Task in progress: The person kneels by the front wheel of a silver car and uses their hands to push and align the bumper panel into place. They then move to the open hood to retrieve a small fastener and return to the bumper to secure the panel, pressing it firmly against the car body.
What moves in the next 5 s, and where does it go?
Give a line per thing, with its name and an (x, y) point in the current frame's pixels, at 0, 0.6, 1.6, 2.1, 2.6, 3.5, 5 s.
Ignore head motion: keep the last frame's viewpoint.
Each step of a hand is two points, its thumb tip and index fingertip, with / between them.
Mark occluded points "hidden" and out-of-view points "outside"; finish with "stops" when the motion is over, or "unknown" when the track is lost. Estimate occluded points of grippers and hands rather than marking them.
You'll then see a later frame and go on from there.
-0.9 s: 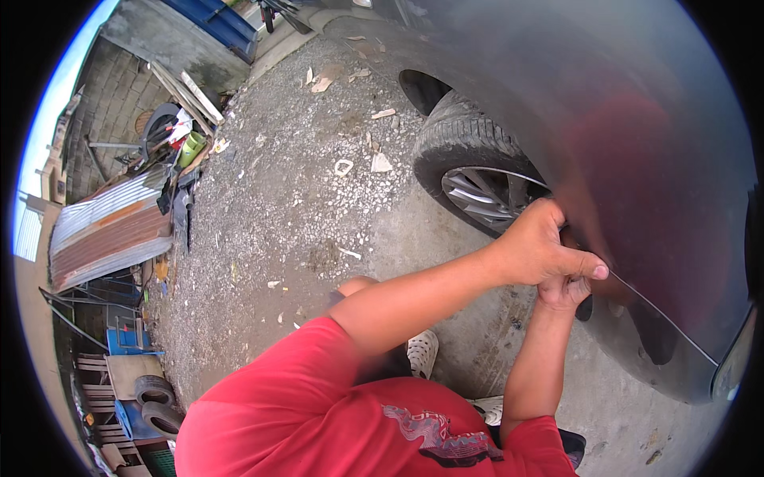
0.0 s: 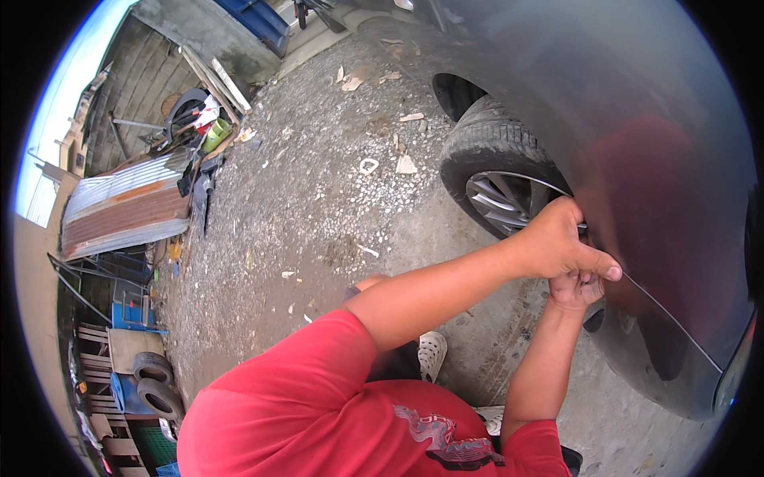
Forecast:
small dark fastener clip: hidden hidden hidden (526, 335) (527, 333) (535, 333) (548, 319)
left hand: (616, 276)/(612, 256) (614, 280)/(614, 250) (619, 276)/(622, 249) (605, 291)/(623, 262) (528, 288)/(532, 278) (520, 313)/(520, 305) (547, 320)/(546, 308)
right hand: (618, 267)/(615, 252) (619, 263)/(619, 242) (617, 256)/(596, 214) (517, 371)/(524, 367) (524, 343)/(535, 331) (532, 342)/(541, 336) (558, 327)/(556, 324)

